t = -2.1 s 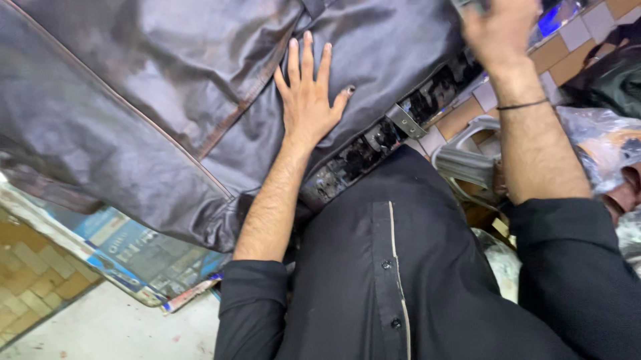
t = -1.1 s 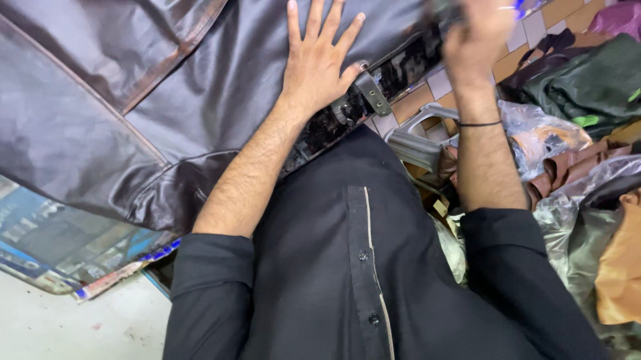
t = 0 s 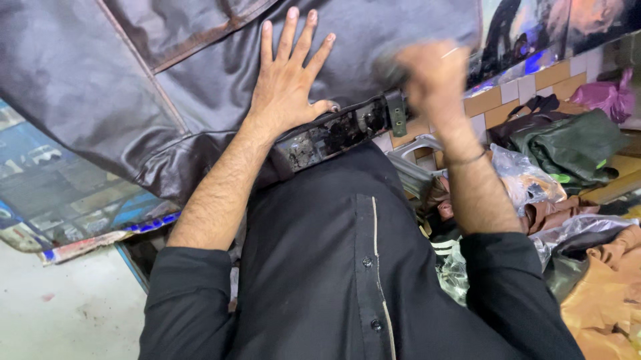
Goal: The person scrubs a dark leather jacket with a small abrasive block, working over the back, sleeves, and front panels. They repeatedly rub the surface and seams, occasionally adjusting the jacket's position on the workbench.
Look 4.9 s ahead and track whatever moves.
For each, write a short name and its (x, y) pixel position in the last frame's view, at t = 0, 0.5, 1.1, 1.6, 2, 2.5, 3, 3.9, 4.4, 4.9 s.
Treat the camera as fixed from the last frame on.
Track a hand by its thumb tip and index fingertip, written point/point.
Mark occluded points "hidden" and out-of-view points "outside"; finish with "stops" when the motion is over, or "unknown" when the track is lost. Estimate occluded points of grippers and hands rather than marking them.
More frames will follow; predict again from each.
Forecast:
green and orange sponge block: (391, 68) outside outside (424, 69) outside (482, 40) outside (639, 14) hidden hidden
left hand: (334, 109)/(333, 34) (331, 109)/(330, 36) (335, 46)/outside (339, 43)/outside (341, 36)/outside (309, 53)/(307, 4) (261, 67)/(233, 29) (270, 61)/(249, 15) (284, 31)/outside (293, 13)/outside
right hand: (429, 59)/(414, 43) (458, 15)/outside (434, 12)/outside (454, 56)/(430, 46) outside (494, 44)/(488, 20) outside (635, 17)/outside unknown

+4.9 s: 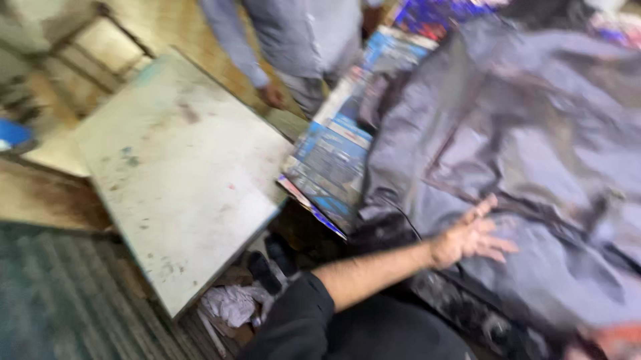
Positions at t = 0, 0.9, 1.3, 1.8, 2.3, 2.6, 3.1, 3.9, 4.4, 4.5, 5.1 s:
green and orange sponge block: hidden outside outside outside (543, 350) (552, 345) outside outside (593, 325) outside outside
dark brown leather jacket: (531, 155) (531, 155) (531, 155) (531, 155) (531, 155) (531, 155) outside outside outside outside outside
left hand: (481, 225)/(491, 197) (508, 268)/(534, 246) (503, 290)/(537, 269) (506, 322)/(546, 282) (508, 329)/(557, 282) (514, 321)/(552, 276) (602, 292)/(619, 276) (616, 283)/(616, 277) (609, 281)/(609, 276) (596, 280)/(601, 274) (594, 270)/(589, 265)
right hand: (639, 350)/(640, 345) outside outside outside outside outside/(579, 358) outside (637, 329)/outside (612, 339)/(620, 328) outside outside

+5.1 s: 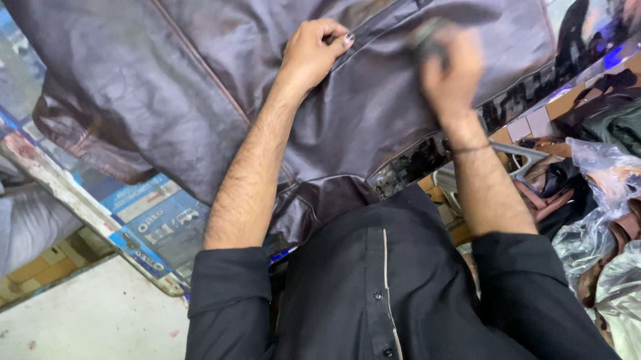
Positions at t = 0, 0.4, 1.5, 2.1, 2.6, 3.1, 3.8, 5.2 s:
green and orange sponge block: (430, 40) (430, 101) (408, 24) (376, 30) (545, 35) outside (546, 7) (455, 31)
dark brown leather jacket: (265, 55) (271, 60) (288, 45) (285, 23) (295, 35) (304, 54) (318, 69) (314, 83)
left hand: (351, 40)/(347, 37) (350, 42)/(346, 37) (296, 76)/(292, 77) (292, 85)/(289, 83) (391, 53)/(405, 38) (472, 5)/outside outside (419, 24)/(410, 22)
right hand: (425, 59)/(420, 46) (428, 111)/(412, 105) (383, 48)/(383, 34) (384, 56)/(382, 32) (550, 29)/(561, 14) outside (519, 20)/outside (486, 39)/(483, 9)

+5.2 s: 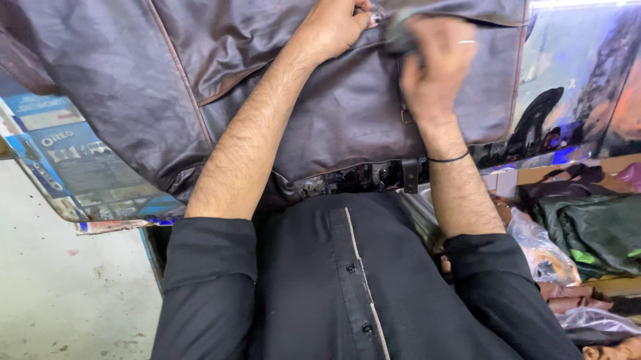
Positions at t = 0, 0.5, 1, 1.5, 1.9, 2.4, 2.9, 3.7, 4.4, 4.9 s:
green and orange sponge block: (401, 32) (385, 26) (294, 44) (246, 59) (253, 57) (239, 76) (227, 53) (305, 63) (289, 111) (260, 100)
dark brown leather jacket: (260, 50) (266, 61) (260, 60) (257, 55) (249, 48) (248, 36) (239, 38) (258, 52) (279, 45) (300, 50)
left hand: (374, 17)/(367, 13) (265, 53)/(264, 30) (252, 47)/(255, 28) (213, 63)/(202, 39) (205, 60)/(195, 14) (218, 36)/(236, 23) (181, 18)/(221, 19) (210, 97)/(184, 53) (213, 135)/(158, 116) (231, 148)/(183, 135)
right hand: (429, 50)/(428, 15) (380, 47)/(376, 18) (306, 55)/(305, 28) (249, 70)/(246, 50) (250, 68)/(250, 49) (237, 72)/(248, 58) (223, 56)/(231, 42) (298, 73)/(301, 57) (300, 108)/(275, 94) (280, 102)/(256, 93)

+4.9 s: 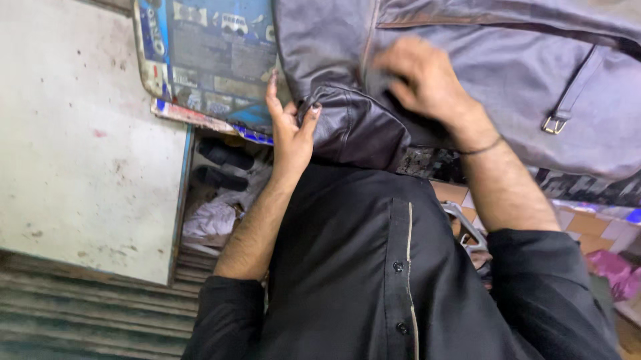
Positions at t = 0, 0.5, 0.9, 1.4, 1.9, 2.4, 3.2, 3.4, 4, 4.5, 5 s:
green and orange sponge block: (381, 72) (385, 88) (406, 114) (403, 105) (456, 107) (431, 118) (579, 125) (572, 114) (560, 107) (526, 158) (531, 84)
dark brown leather jacket: (451, 40) (444, 51) (454, 41) (459, 53) (456, 50) (460, 41) (460, 41) (460, 41) (476, 10) (450, 23) (434, 35)
left hand: (318, 107)/(276, 74) (306, 95)/(268, 68) (385, 151)/(375, 123) (368, 144)/(371, 124) (368, 143)/(373, 130) (339, 105)/(315, 85) (432, 137)/(439, 119) (514, 138)/(503, 104) (516, 135)/(500, 103) (476, 154)/(477, 128) (482, 159)/(476, 153)
right hand: (396, 83)/(383, 64) (407, 96)/(382, 83) (427, 100)/(411, 85) (425, 108)/(399, 99) (461, 114)/(453, 98) (461, 112)/(456, 97) (568, 131)/(581, 119) (571, 120)/(593, 104) (558, 107)/(580, 85) (530, 157)/(534, 138) (534, 109)/(533, 83)

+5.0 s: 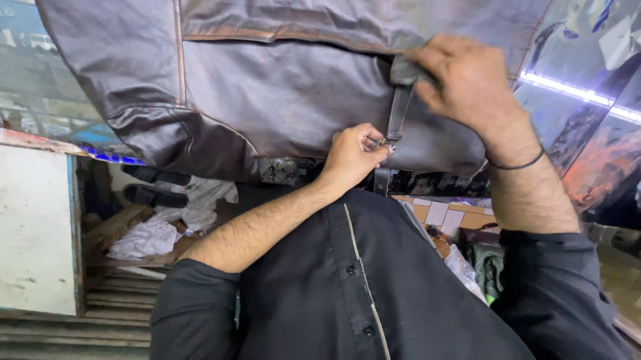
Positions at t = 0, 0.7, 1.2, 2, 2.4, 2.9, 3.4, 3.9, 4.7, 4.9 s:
green and orange sponge block: (408, 70) (420, 75) (443, 84) (427, 116) (441, 137) (397, 120) (425, 122) (436, 104) (395, 122) (396, 133)
dark brown leather jacket: (265, 35) (261, 31) (269, 25) outside outside outside outside outside outside outside
left hand: (388, 150)/(384, 144) (382, 149)/(382, 139) (381, 149)/(383, 137) (374, 130)/(377, 118) (374, 120)/(375, 112) (365, 114)/(368, 91) (366, 108)/(370, 99) (368, 107)/(372, 91) (374, 95)/(374, 86) (373, 94)/(376, 86)
right hand: (416, 96)/(408, 69) (426, 99)/(425, 76) (433, 98)/(442, 79) (414, 122)/(428, 105) (433, 139)/(453, 129) (397, 125)/(406, 110) (420, 122)/(435, 112) (426, 105)/(441, 98) (402, 129)/(407, 108) (404, 136)/(409, 116)

